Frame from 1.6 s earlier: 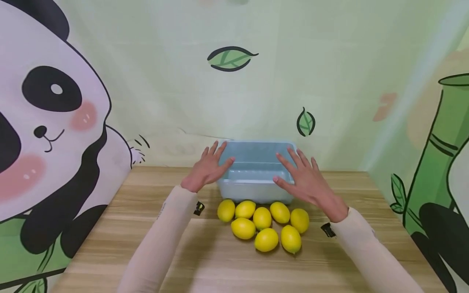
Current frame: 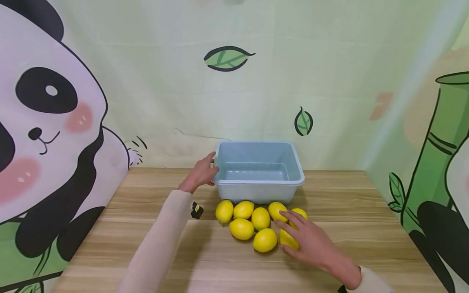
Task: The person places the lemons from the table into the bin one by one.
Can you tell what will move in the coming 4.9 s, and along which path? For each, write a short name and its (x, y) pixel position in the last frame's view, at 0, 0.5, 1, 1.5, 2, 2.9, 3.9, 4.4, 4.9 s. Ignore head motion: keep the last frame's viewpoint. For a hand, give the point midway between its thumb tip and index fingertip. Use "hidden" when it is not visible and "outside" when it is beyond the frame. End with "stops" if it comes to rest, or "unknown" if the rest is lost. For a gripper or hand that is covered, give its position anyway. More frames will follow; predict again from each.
yellow lemon: (288, 239) (288, 239) (288, 239) (286, 239) (284, 231) (286, 197) (280, 163) (272, 153) (270, 147)
right hand: (271, 226) (270, 229) (270, 230) (270, 231) (270, 226) (272, 194) (267, 163) (262, 155) (262, 151)

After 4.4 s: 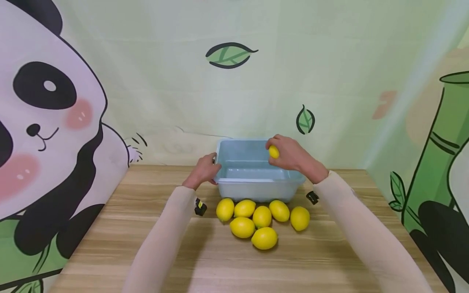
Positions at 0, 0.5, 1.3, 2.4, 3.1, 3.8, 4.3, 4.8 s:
yellow lemon: (275, 151) (272, 145) (270, 143) (232, 173) stops
right hand: (264, 154) (263, 149) (261, 148) (258, 151) (259, 149) (263, 155) (267, 166) (274, 180)

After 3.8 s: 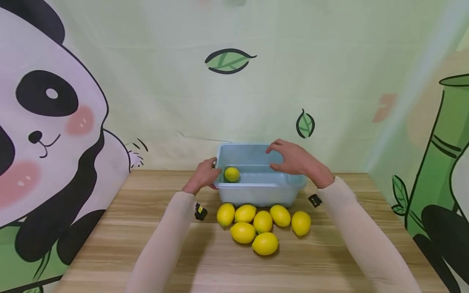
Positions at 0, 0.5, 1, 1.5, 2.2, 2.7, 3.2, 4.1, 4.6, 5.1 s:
right hand: (263, 159) (267, 170) (274, 184) (282, 200) (284, 214) (285, 218) (285, 221) (290, 228) (288, 223) (287, 216)

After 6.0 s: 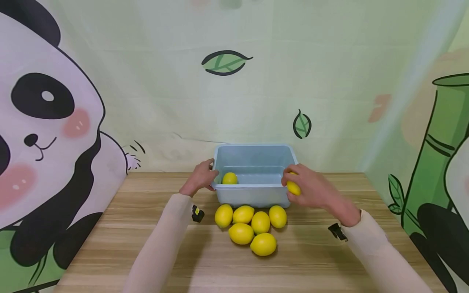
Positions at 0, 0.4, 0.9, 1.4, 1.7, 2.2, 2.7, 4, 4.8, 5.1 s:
yellow lemon: (294, 187) (289, 172) (283, 158) (277, 148) (276, 147) (274, 146) (274, 147) (254, 177) stops
right hand: (280, 187) (275, 173) (271, 161) (266, 152) (265, 151) (265, 151) (265, 153) (262, 152) (261, 154) (259, 157)

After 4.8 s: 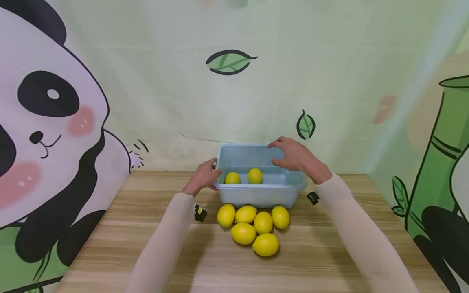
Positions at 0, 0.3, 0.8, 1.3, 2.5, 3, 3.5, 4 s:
yellow lemon: (266, 245) (266, 245) (266, 245) (266, 245) (266, 245) (263, 252) (264, 260) (264, 257)
right hand: (265, 154) (262, 157) (262, 171) (259, 191) (253, 237) (253, 247) (253, 257) (254, 253)

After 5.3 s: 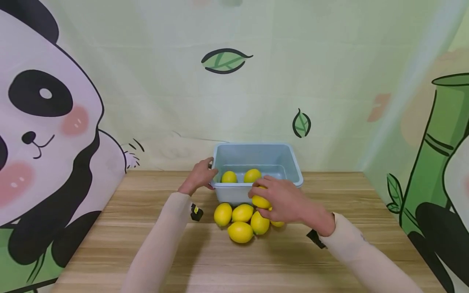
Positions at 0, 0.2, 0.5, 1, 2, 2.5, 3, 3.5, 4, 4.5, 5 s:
yellow lemon: (262, 200) (261, 193) (259, 184) (258, 169) (262, 148) (266, 147) (265, 151) (264, 153) (271, 168) hidden hidden
right hand: (250, 200) (250, 193) (248, 184) (248, 171) (253, 151) (258, 151) (257, 155) (256, 158) stops

